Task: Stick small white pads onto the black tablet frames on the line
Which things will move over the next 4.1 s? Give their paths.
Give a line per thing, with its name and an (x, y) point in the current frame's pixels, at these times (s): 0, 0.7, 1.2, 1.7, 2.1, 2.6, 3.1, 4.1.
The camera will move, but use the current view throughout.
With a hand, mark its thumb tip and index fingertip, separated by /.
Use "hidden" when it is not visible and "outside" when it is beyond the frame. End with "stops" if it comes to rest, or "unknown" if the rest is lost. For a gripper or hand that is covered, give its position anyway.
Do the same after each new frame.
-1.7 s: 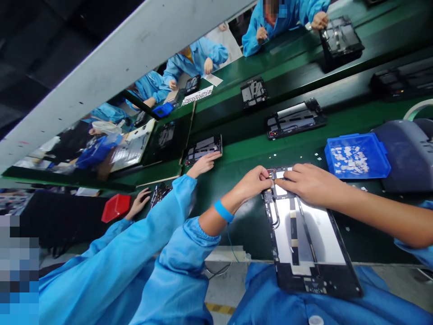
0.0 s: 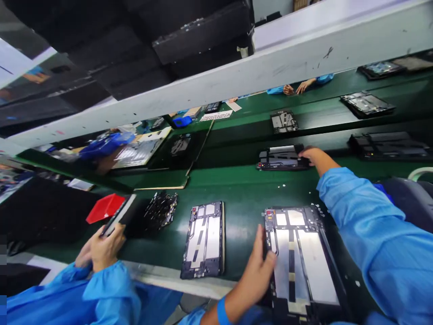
black tablet frame: (301, 262) (315, 277) (312, 282) stops
black tablet frame: (283, 158) outside hidden hidden hidden hidden hidden hidden
left hand: (274, 249)/(263, 223) (278, 250)/(280, 237) (269, 222)/(281, 216) (269, 223)/(273, 227) (273, 225)/(270, 221) (272, 224)/(267, 220) (274, 223)/(268, 221) (274, 228)/(266, 221)
right hand: (292, 145)/(294, 149) outside (327, 269)/(319, 269) (279, 215)/(269, 217) (280, 220)/(275, 222) (279, 222)/(275, 224) (286, 220)/(284, 224) (284, 227)/(282, 232)

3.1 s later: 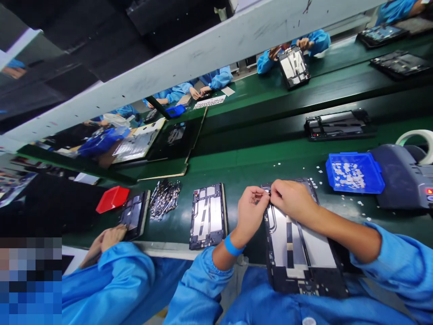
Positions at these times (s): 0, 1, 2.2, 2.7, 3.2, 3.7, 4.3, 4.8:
left hand: (267, 195)/(262, 193) (267, 198)/(260, 193) (255, 197)/(258, 192) (260, 199)/(266, 191) (262, 203)/(266, 197) (253, 195)/(265, 188) (258, 197)/(267, 191) (259, 197)/(267, 191)
right hand: (278, 191)/(277, 195) (277, 197)/(275, 201) (288, 188)/(290, 194) (272, 189)/(280, 196) (278, 192)/(274, 192) (283, 200)/(272, 197) stops

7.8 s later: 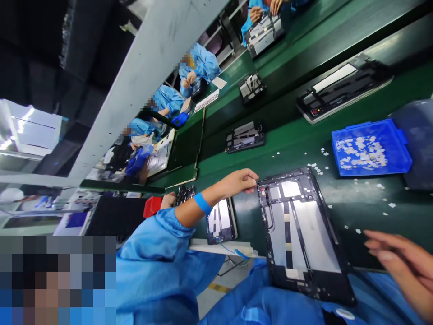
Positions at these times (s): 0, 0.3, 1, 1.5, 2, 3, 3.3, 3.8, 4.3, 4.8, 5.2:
small piece of white tape: hidden hidden hidden outside (267, 192) (267, 189) stops
left hand: (258, 183)/(259, 181) (258, 202)/(265, 189) (254, 218)/(260, 208) (249, 217)/(255, 209) (262, 196)/(264, 189) (261, 191)/(263, 195) (265, 188)/(268, 192) (264, 186)/(267, 190) stops

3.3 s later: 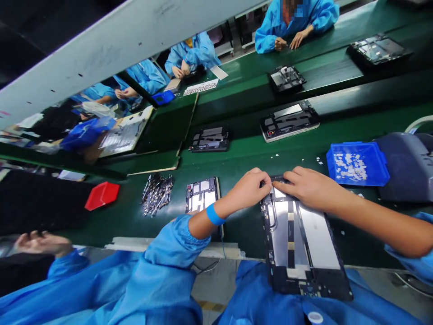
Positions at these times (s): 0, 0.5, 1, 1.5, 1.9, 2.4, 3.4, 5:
left hand: (268, 186)/(270, 190) (266, 183)/(269, 188) (268, 183)/(269, 187) (267, 184)/(269, 188) (267, 182)/(268, 188) (268, 182)/(269, 188) (268, 186)/(267, 179) unknown

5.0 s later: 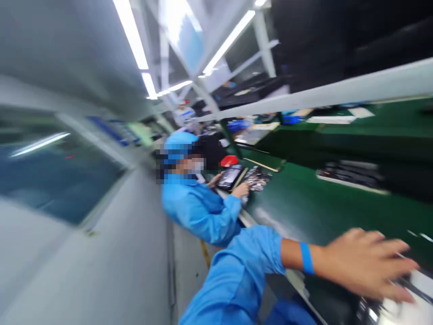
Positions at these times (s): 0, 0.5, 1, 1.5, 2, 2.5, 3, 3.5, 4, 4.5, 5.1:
black tablet frame: hidden (356, 245) (271, 201) (282, 199) stops

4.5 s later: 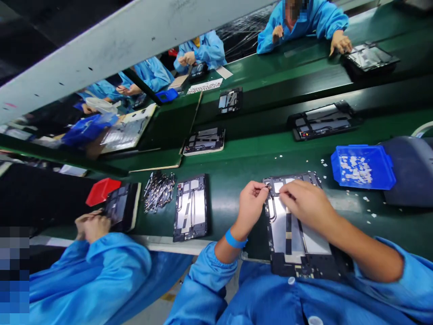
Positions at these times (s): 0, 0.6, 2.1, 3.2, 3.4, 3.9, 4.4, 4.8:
left hand: (268, 188)/(266, 189) (268, 192)/(268, 192) (262, 192)/(268, 184) (252, 189)/(270, 183) (253, 190)/(269, 183) (266, 182)/(268, 182) (281, 186)/(273, 185) (278, 178)/(268, 175)
right hand: (283, 193)/(282, 197) (280, 190)/(280, 194) (272, 179)/(277, 185) (286, 193)/(271, 188) (286, 196)/(268, 189) (311, 188)/(300, 179) (356, 197)/(346, 187) outside

